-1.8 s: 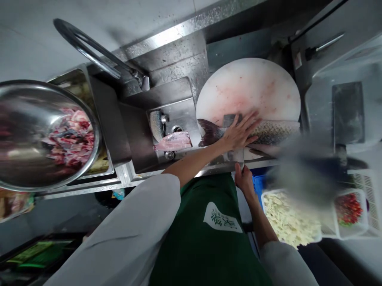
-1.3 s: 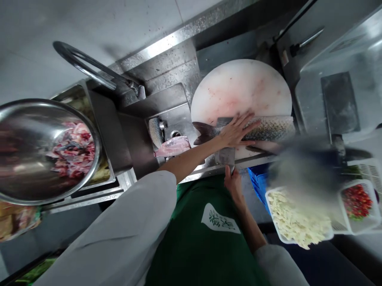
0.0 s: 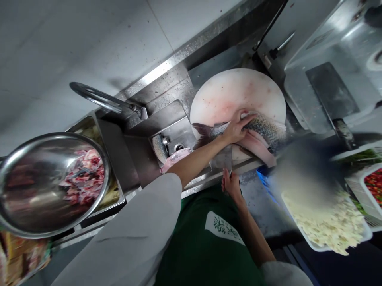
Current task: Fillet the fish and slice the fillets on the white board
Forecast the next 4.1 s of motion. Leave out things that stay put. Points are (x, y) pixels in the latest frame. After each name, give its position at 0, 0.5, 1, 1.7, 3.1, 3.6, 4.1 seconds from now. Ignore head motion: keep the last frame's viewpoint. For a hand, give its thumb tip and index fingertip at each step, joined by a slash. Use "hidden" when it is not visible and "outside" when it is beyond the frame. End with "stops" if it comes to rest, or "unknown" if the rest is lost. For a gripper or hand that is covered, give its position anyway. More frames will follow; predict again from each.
steel cleaver: (222, 157) (220, 147) (221, 136) (224, 130) (213, 122) (208, 125) (206, 126)
long fish fillet: (254, 145) (254, 145) (254, 145) (232, 142) (225, 139) (221, 138) (217, 139)
dark fish tail fin: (202, 133) (202, 133) (202, 133) (183, 135) (178, 140) (176, 139) (170, 140)
left hand: (248, 128)/(258, 114) (241, 130)/(250, 113) (192, 120)/(184, 111) (204, 145)/(200, 145) (203, 142)/(198, 145) stops
right hand: (222, 165)/(225, 174) (219, 156)/(219, 166) (221, 155)/(223, 167) (227, 152)/(227, 158) (219, 147)/(222, 151) (210, 152)/(210, 153) (208, 150)/(210, 149)

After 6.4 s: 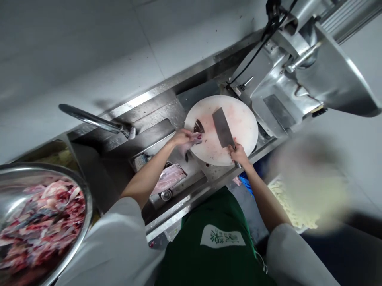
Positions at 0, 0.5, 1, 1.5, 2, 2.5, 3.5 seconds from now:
steel cleaver: (223, 130) (213, 130) (248, 125) (252, 117) (226, 127) (225, 131) (242, 126)
long fish fillet: (189, 141) (188, 150) (186, 140) (200, 149) (206, 150) (209, 158) (182, 128)
dark fish tail fin: (198, 128) (183, 135) (223, 125) (237, 137) (238, 140) (234, 145) (234, 145)
left hand: (197, 140)/(193, 140) (192, 147)/(188, 144) (212, 138)/(214, 136) (222, 148)/(228, 141) (206, 156)/(208, 150) (202, 168)/(208, 161) (178, 134)/(179, 123)
right hand: (226, 146)/(227, 148) (223, 147)/(222, 149) (253, 146)/(251, 149) (256, 142)/(253, 143) (237, 145)/(236, 145) (237, 147)/(235, 148) (244, 150)/(243, 156)

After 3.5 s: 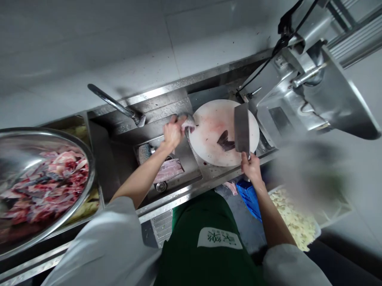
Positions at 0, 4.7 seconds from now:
steel cleaver: (242, 130) (184, 139)
long fish fillet: (186, 123) (139, 143)
left hand: (181, 128)/(184, 118) (162, 161)/(159, 159)
right hand: (240, 152)/(239, 158) (153, 132)/(159, 131)

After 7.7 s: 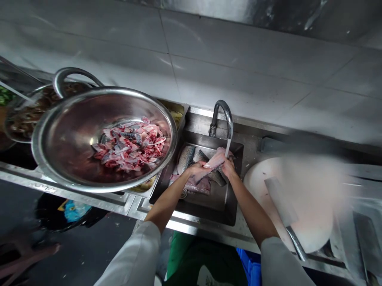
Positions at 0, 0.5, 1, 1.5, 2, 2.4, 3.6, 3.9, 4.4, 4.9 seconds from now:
steel cleaver: (282, 203) (282, 203) (290, 208) (296, 211) (354, 236) (334, 222) (306, 192) (300, 196) (325, 202) (352, 229)
long fish fillet: (214, 163) (190, 182) (188, 184) (247, 186) (266, 207) (259, 190) (259, 188) (257, 187) (255, 190) (272, 186)
left hand: (210, 171)/(208, 167) (199, 178)/(195, 178) (193, 180)/(191, 179) (259, 196)/(249, 187) (258, 227)/(250, 221) (247, 182)/(248, 182) (271, 210)/(274, 212) (272, 211)/(274, 212) (263, 204)/(271, 194) (286, 192)/(274, 191)
right hand: (221, 154)/(223, 156) (212, 140)/(213, 138) (233, 168)/(231, 166) (289, 231)/(288, 217) (315, 233)/(307, 231) (316, 226)/(313, 226) (288, 192)/(284, 192) (284, 200)/(280, 200) (308, 210)/(306, 211) (326, 235)/(322, 235)

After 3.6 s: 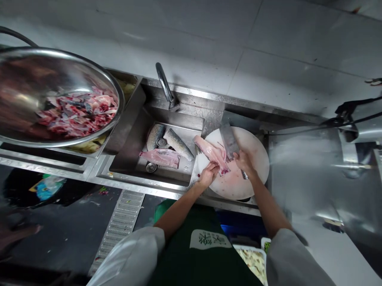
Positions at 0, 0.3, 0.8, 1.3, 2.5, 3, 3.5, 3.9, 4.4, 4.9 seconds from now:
steel cleaver: (229, 141) (223, 145) (251, 153) (276, 173) hidden hidden (253, 175) (273, 173) (249, 151) (229, 141)
long fish fillet: (212, 153) (210, 152) (210, 156) (220, 148) outside outside (131, 120) (220, 168) stops
left hand: (219, 169)/(222, 171) (219, 170)/(222, 171) (216, 167)/(223, 158) (229, 152)/(221, 152) outside outside (114, 119)/(124, 119) (228, 191)/(227, 186) (210, 136)/(207, 135) (162, 160)/(160, 160)
right hand: (234, 153)/(233, 155) (230, 160)/(229, 161) (250, 168)/(251, 170) (263, 187)/(262, 188) (103, 181)/(101, 176) (156, 174)/(156, 166) (244, 185)/(248, 177) (252, 184)/(249, 181) (231, 166)/(228, 166) (223, 158)/(223, 159)

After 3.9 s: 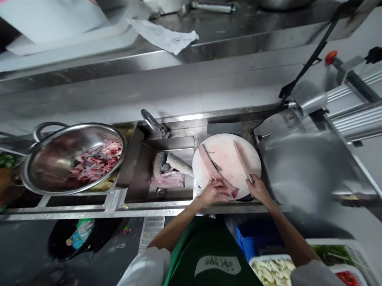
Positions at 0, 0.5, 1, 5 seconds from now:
steel cleaver: (242, 160) (214, 153) (206, 151) (241, 162)
long fish fillet: (215, 172) (216, 175) (216, 175) (157, 167)
left hand: (226, 191)/(226, 187) (199, 147)/(196, 147) (163, 179)/(163, 180) (144, 184)/(142, 180)
right hand: (248, 179)/(247, 177) (223, 167)/(221, 168) (214, 162)/(215, 164) (248, 181)/(249, 176)

